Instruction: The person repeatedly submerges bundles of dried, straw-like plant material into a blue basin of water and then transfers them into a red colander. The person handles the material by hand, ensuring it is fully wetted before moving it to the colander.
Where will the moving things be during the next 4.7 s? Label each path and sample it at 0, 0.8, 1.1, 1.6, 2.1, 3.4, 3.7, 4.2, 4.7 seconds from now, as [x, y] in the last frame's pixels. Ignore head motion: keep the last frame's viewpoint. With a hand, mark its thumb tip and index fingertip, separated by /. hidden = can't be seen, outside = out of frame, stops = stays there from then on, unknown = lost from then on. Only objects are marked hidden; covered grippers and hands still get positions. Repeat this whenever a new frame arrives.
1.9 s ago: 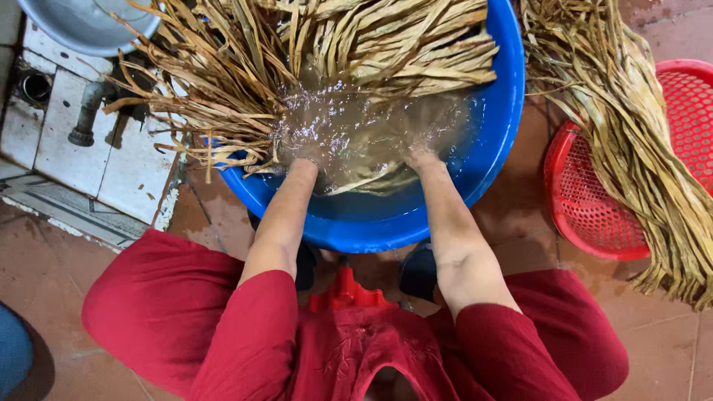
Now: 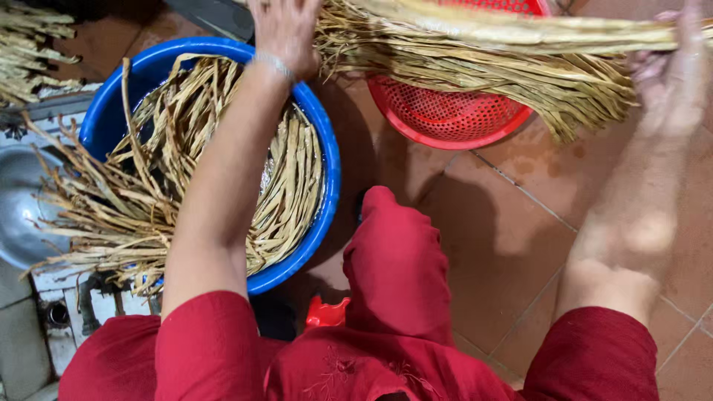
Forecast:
bundle of straw-like strips: [513, 33] [494, 42] [494, 43] hidden hidden hidden hidden hidden hidden
bundle of straw-like strips: hidden hidden hidden hidden hidden [277, 122] [246, 127] [259, 80] [310, 60]
right hand: [684, 8]/[655, 28] [688, 85]/[660, 96] [553, 103]/[581, 72] [529, 55]/[515, 20] [499, 60]/[503, 20] [246, 86]/[239, 80] [225, 101]/[218, 95] [240, 55]/[242, 70] outside/[288, 1]

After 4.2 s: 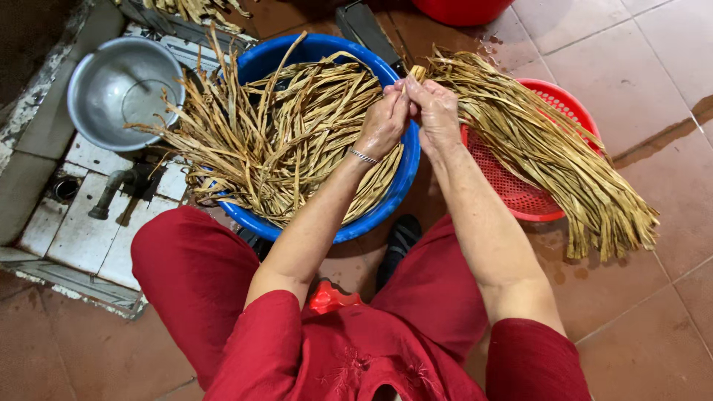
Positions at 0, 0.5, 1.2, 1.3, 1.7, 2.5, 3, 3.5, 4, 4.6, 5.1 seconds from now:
bundle of straw-like strips: [405, 100] [438, 108] [465, 162] [467, 166] [467, 179] [429, 167] [425, 158] [419, 147] [426, 149] [423, 156] [436, 163]
left hand: [407, 93]/[414, 103] [434, 114]/[431, 124] [407, 193]/[403, 193] [396, 197]/[392, 198] [350, 217]/[350, 214] [319, 179]/[309, 174] [399, 113]/[404, 119] [422, 119]/[423, 125] [384, 189]/[379, 193] [312, 204]/[313, 200] [367, 164]/[364, 162]
right hand: [411, 79]/[403, 88] [455, 62]/[450, 67] [564, 87]/[559, 90] [566, 91]/[560, 95] [567, 107]/[560, 112] [494, 82]/[496, 90] [409, 94]/[403, 95] [445, 77]/[441, 81] [528, 70]/[523, 81] [544, 80]/[543, 91] unknown

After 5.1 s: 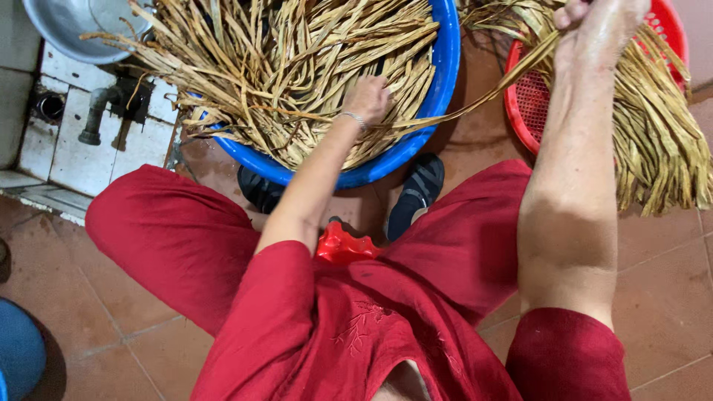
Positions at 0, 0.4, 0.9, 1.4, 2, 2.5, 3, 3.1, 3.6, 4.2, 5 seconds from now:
bundle of straw-like strips: [478, 90] [491, 99] [476, 50] [472, 25] [509, 75] [489, 88] [481, 83] [491, 76] [496, 72] [484, 48] [456, 8]
left hand: [389, 85]/[385, 82] [402, 42]/[404, 44] [433, 38]/[441, 32] outside [425, 131]/[417, 135] [323, 143]/[322, 139] [370, 95]/[366, 83] [378, 95]/[371, 82] [407, 42]/[415, 48] [437, 6]/outside outside

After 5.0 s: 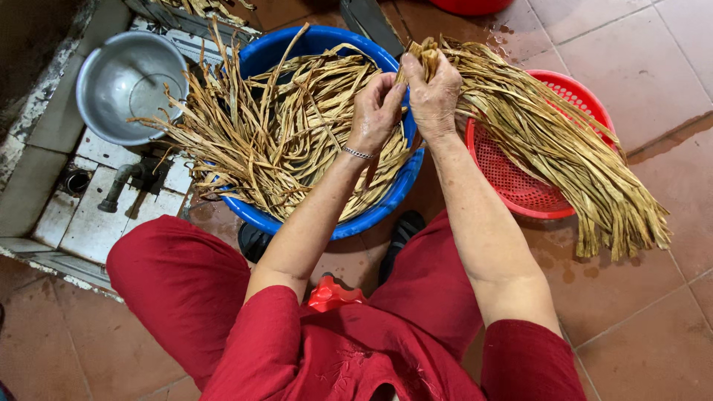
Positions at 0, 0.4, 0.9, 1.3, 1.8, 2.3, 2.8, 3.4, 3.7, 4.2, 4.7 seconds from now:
bundle of straw-like strips: [410, 100] [412, 103] [415, 112] [443, 125] [445, 137] [459, 150] [464, 163] [454, 159] [452, 158] [432, 137] [428, 123]
left hand: [403, 86]/[405, 87] [407, 87]/[410, 93] [415, 74]/[418, 88] [426, 139]/[427, 147] [399, 174]/[394, 176] [358, 205]/[355, 204] [298, 203]/[301, 196] [358, 158]/[353, 161] [350, 147]/[350, 157] [355, 131]/[360, 137] [407, 81]/[407, 69]
right hand: [408, 57]/[412, 63] [429, 34]/[418, 59] [425, 49]/[413, 59] [491, 52]/[487, 59] [545, 58]/[540, 69] [609, 88]/[602, 87] [590, 97]/[583, 100] [486, 75]/[496, 85] [437, 82]/[436, 95] [429, 62]/[426, 64] [416, 65]/[423, 63]

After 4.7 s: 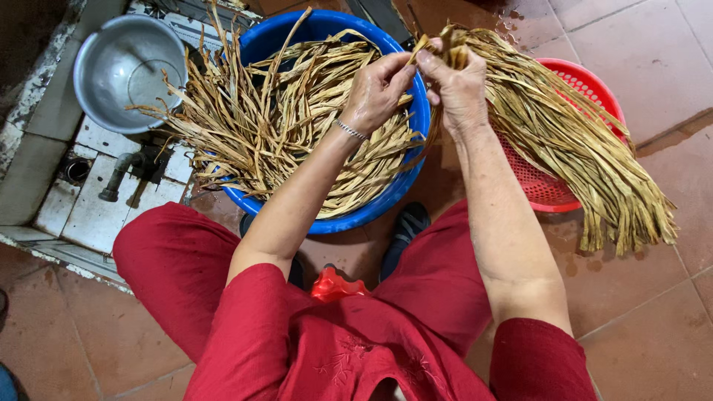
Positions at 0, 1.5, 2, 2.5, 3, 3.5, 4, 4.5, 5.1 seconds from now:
bundle of straw-like strips: [435, 111] [465, 125] [458, 129] [463, 134] [468, 138] [444, 132] [424, 106] [433, 90] [472, 116]
left hand: [413, 67]/[413, 55] [405, 163]/[402, 165] [345, 178]/[340, 177] [295, 188]/[297, 184] [348, 157]/[344, 159] [353, 105]/[359, 108] [382, 94]/[395, 97] [428, 74]/[425, 80] [403, 159]/[400, 157]
right hand: [423, 51]/[430, 49] [558, 50]/[560, 59] unknown

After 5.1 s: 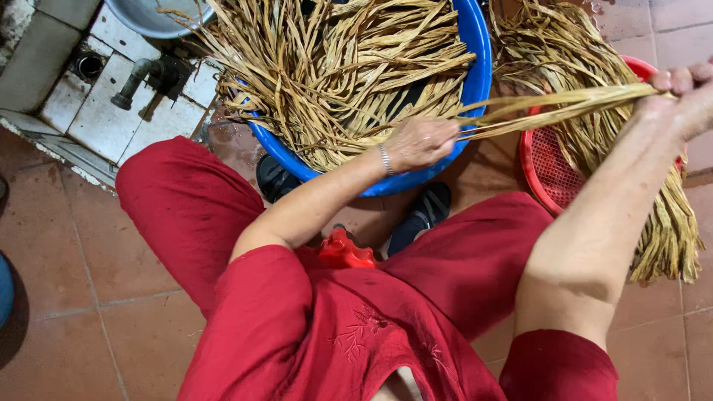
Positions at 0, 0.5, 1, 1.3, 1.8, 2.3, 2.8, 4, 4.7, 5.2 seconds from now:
bundle of straw-like strips: [540, 109] [537, 128] [526, 129] [554, 117] [549, 116] [497, 104] [507, 92] [526, 94] [536, 129] [521, 136]
left hand: [453, 141]/[450, 137] [381, 148]/[379, 142] [327, 137]/[330, 134] [366, 95]/[363, 82] [387, 82]/[381, 94] [419, 71]/[423, 73] [444, 86]/[450, 78] [464, 130]/[455, 132] [404, 161]/[397, 161] [342, 140]/[341, 136]

